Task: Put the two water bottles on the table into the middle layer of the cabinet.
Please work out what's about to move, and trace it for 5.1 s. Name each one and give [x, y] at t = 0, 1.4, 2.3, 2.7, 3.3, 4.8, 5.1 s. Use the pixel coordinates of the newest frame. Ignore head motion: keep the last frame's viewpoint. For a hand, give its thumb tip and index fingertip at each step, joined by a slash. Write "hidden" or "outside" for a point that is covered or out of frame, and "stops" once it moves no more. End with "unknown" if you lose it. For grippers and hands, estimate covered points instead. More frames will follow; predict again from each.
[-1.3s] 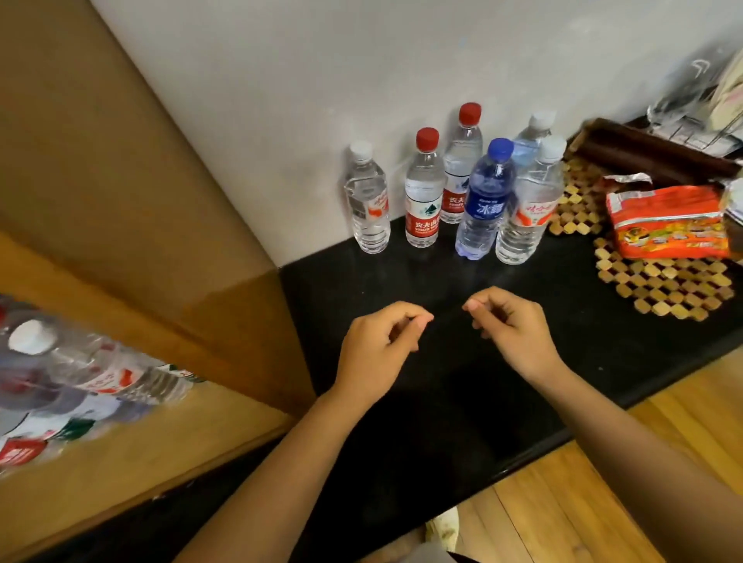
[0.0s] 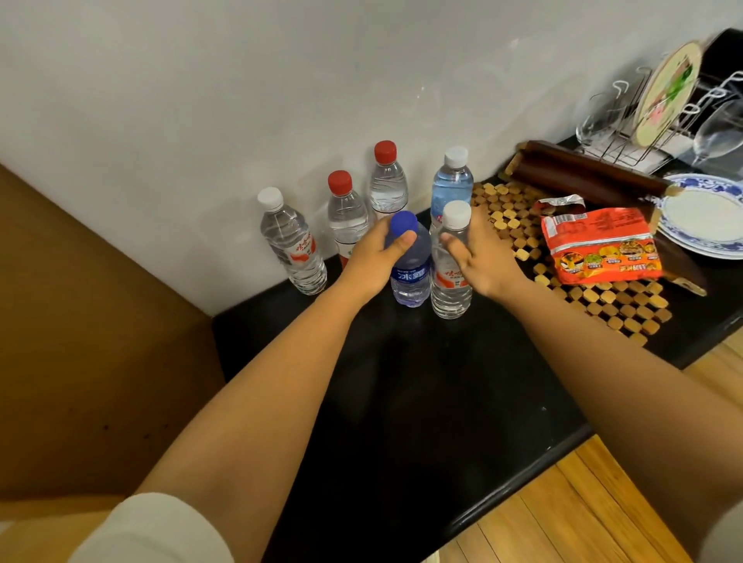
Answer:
blue-capped water bottle with dark blue label: [409, 262] outside outside hidden hidden hidden hidden
white-capped water bottle with red and white label: [452, 265] outside outside hidden hidden hidden outside
left hand: [411, 230]/[409, 214] outside/[271, 510] outside/[223, 555] unknown
right hand: [442, 232]/[452, 211] [320, 547]/[322, 476] outside/[269, 528] outside unknown

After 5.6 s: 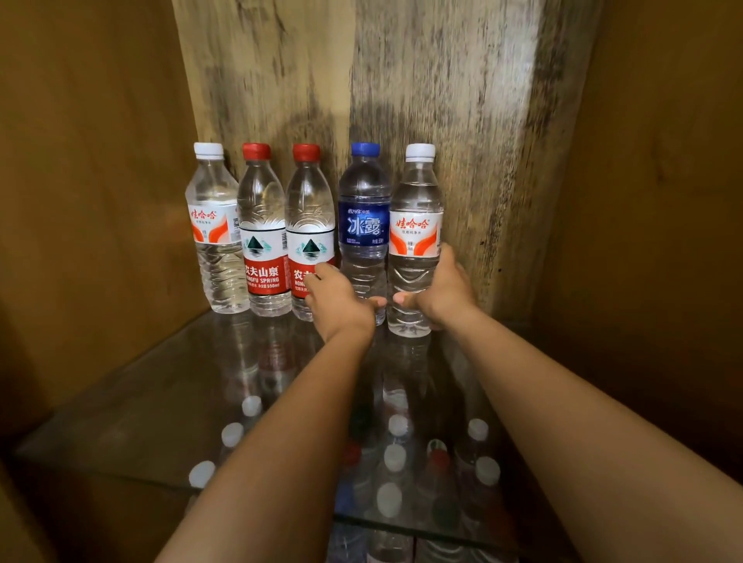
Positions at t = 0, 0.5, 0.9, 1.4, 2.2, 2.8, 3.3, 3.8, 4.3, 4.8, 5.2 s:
white-capped water bottle with red and white label: [657, 516] [657, 516] [657, 516] [657, 516] [657, 516] [657, 516] [654, 519] [683, 557] outside outside outside
red-capped water bottle: [742, 549] [742, 549] [742, 549] [742, 549] [742, 549] [742, 549] [742, 558] outside outside outside outside
left hand: [384, 295]/[335, 271] [377, 292]/[333, 266] [368, 296]/[333, 267] [387, 338]/[391, 311] outside outside [698, 496]/[674, 459] outside/[711, 529] outside outside outside
right hand: [392, 293]/[432, 246] [389, 291]/[430, 239] [389, 290]/[432, 240] [383, 334]/[401, 280] outside outside outside/[738, 468] outside outside outside outside

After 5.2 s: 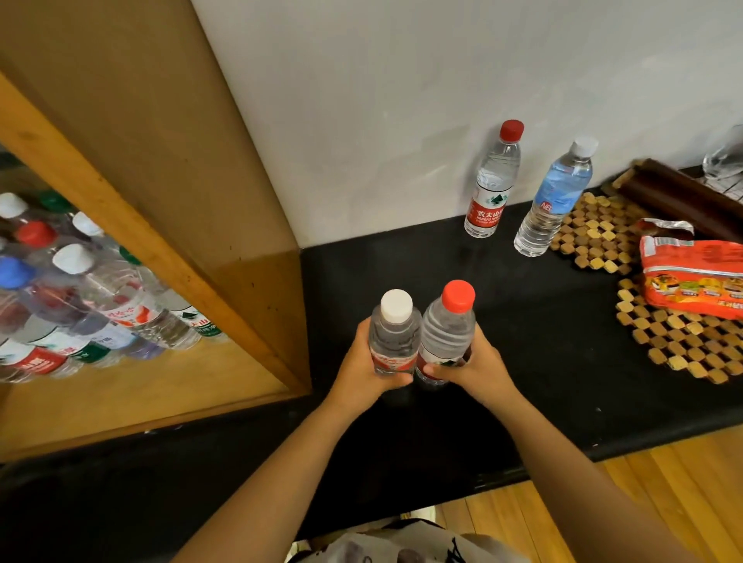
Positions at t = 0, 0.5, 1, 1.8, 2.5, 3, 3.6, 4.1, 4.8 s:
white-capped water bottle with red and white label: [395, 339] [363, 373] [141, 433] hidden hidden outside outside outside outside
red-capped water bottle: [446, 337] [422, 374] [213, 426] hidden hidden outside outside outside outside
left hand: [414, 376]/[390, 314] [377, 405]/[359, 343] [114, 509]/[136, 396] unknown
right hand: [423, 370]/[440, 319] [396, 419]/[413, 362] [164, 534]/[188, 416] unknown

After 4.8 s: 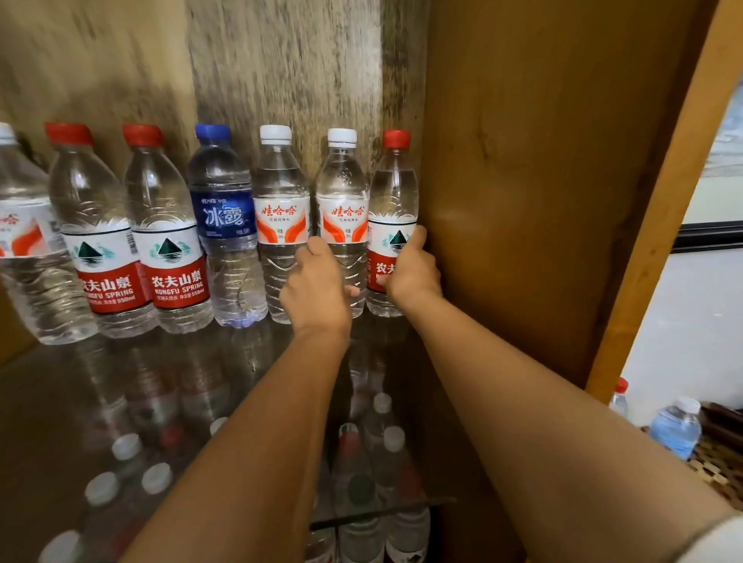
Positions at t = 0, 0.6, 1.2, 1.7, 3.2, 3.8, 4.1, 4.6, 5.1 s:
red-capped water bottle: [619, 400] [619, 400] [619, 400] [619, 400] [676, 519] outside outside outside outside
white-capped water bottle with light blue label: [674, 431] [674, 431] [674, 431] [674, 431] [730, 539] outside outside outside hidden
left hand: [352, 286]/[317, 255] [355, 298]/[333, 269] outside/[697, 531] outside [681, 498]/[665, 482] outside outside outside unknown
right hand: [383, 269]/[413, 232] [366, 280]/[414, 243] outside/[705, 481] outside [714, 521]/[691, 485] outside outside outside unknown

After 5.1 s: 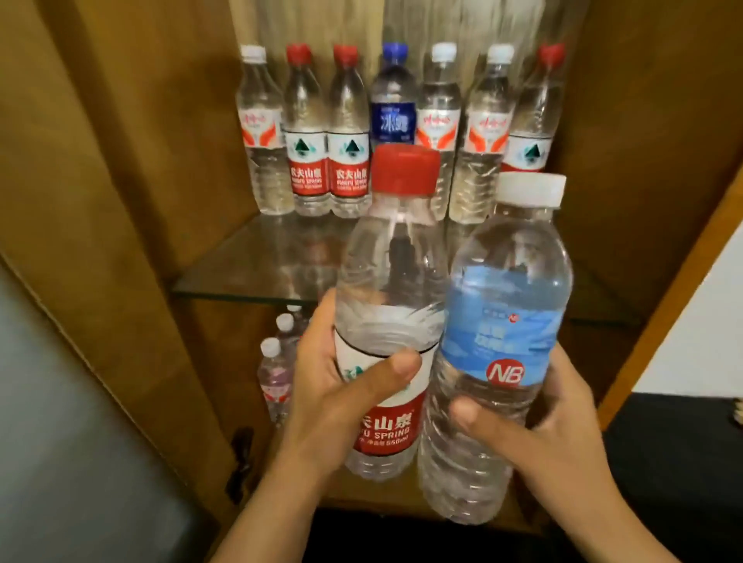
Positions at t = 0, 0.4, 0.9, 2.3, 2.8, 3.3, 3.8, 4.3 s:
red-capped water bottle: [389, 319] [330, 135] [329, 169] [274, 148] [253, 140] stops
white-capped water bottle with light blue label: [495, 346] [421, 143] [396, 164] [324, 148] [303, 145] [300, 144] stops
left hand: [423, 353]/[400, 290] [362, 125]/[337, 90] [355, 156]/[342, 140] [306, 201]/[259, 169] [280, 195]/[231, 166] [267, 194]/[221, 154] [273, 203]/[217, 153] [284, 253]/[291, 209]
right hand: [451, 437]/[471, 324] [364, 176]/[409, 121] [350, 196]/[395, 141] [312, 210]/[343, 139] [292, 201]/[326, 135] [288, 199]/[322, 134] [285, 216]/[333, 151] [352, 313]/[336, 296]

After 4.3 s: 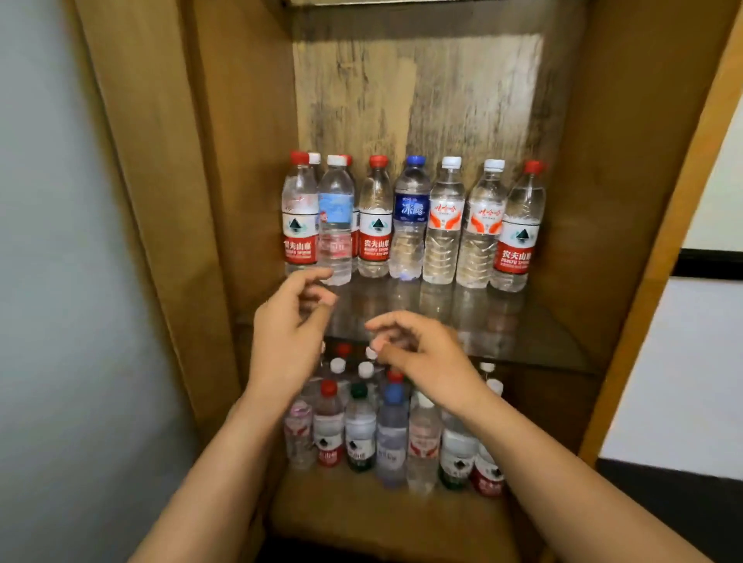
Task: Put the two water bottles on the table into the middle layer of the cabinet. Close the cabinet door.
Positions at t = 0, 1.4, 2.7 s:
wood-framed glass cabinet door: [81, 290] outside [446, 286]

